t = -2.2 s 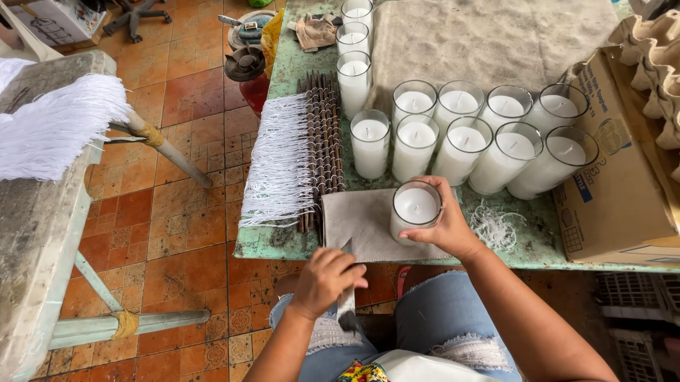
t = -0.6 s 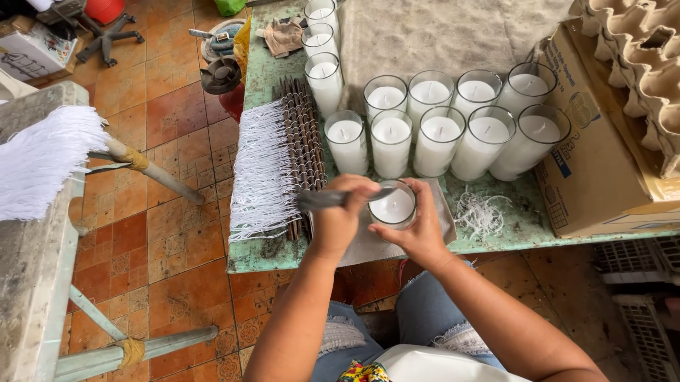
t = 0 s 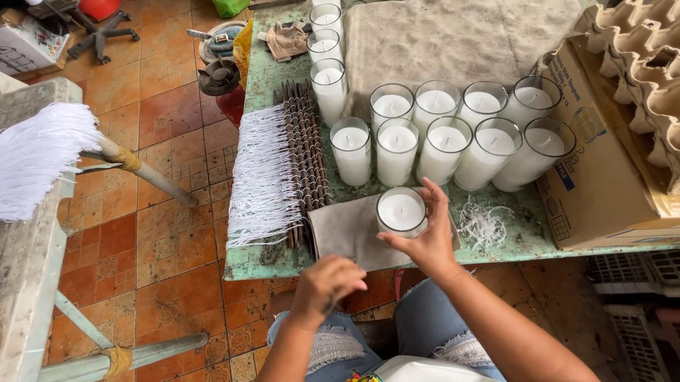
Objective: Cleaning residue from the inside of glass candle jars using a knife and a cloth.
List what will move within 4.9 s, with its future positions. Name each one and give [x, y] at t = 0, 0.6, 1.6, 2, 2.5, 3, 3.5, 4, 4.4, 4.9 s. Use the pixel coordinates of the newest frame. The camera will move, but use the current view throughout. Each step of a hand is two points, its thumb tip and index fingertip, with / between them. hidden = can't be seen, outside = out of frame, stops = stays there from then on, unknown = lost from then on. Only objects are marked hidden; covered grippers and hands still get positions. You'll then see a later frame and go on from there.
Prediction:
black-handled knife: [330, 300] [378, 210] [352, 289] [345, 223] [371, 190] [395, 186] [405, 185] [407, 181] [403, 170] [329, 261]
glass jar with white candle: [402, 214] [406, 211] [406, 213] [405, 211] [393, 209] [379, 209] [382, 210] [378, 207] [375, 210] [401, 203]
left hand: [358, 279]/[357, 279] [411, 193]/[400, 199] [371, 273]/[361, 269] [391, 209]/[387, 209] [412, 194]/[403, 192] [401, 197]/[380, 185] [406, 197]/[385, 187] [405, 195]/[384, 187] [406, 187]/[388, 187] [356, 259]/[349, 257]
right hand: [383, 237]/[427, 179] [379, 237]/[419, 190] [381, 243]/[430, 178] [386, 234]/[410, 185] [380, 234]/[390, 180] [377, 224]/[369, 199] [377, 227]/[372, 195] [387, 230]/[383, 196] [368, 229]/[358, 184] [398, 226]/[397, 174]

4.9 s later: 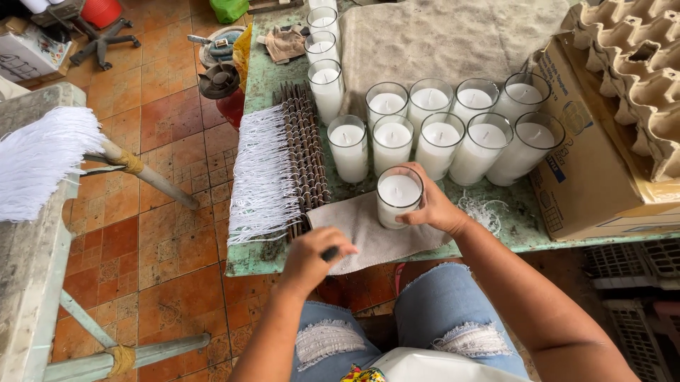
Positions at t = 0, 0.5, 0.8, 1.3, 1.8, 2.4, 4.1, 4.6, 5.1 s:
black-handled knife: [329, 255] [364, 185] [406, 174] [432, 184] [428, 153] [293, 162] [297, 199] stops
glass jar with white candle: [398, 197] [398, 200] [394, 208] [391, 209] [393, 205] [393, 201] [420, 195] [510, 210] [545, 245]
small grey cloth: [372, 233] [372, 233] [372, 233] [372, 233] [372, 233] [372, 233] hidden [221, 381] [374, 256]
left hand: [356, 252]/[349, 251] [413, 193]/[406, 192] [428, 190]/[400, 178] [428, 195]/[403, 181] [433, 172]/[412, 171] [293, 177]/[290, 170] unknown
right hand: [396, 220]/[394, 169] [379, 218]/[398, 169] [388, 224]/[385, 191] [391, 227]/[385, 200] [391, 223]/[383, 176] [386, 223]/[383, 173] [404, 209]/[418, 176] [496, 231]/[506, 185] [529, 265]/[536, 217]

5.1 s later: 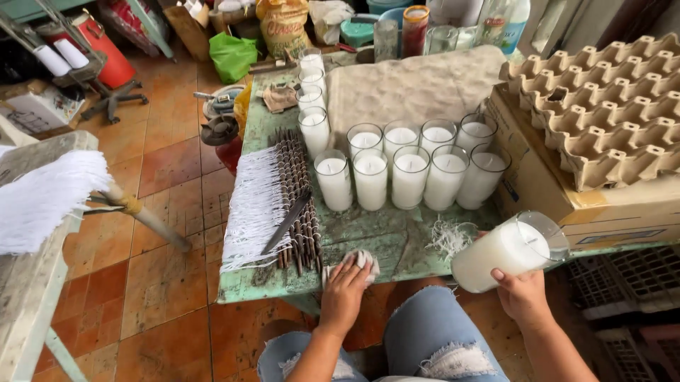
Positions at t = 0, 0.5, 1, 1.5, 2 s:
glass jar with white candle: [508, 253] [493, 255] [384, 226] [378, 220] [378, 223]
small grey cloth: [357, 267] [387, 289] [345, 310] stops
left hand: [366, 281]/[370, 262] [384, 270]/[397, 268] [336, 300]/[349, 297] unknown
right hand: [495, 270]/[500, 230] [479, 275]/[487, 236] [368, 242]/[386, 208] [360, 237]/[385, 205] [367, 240]/[397, 203]

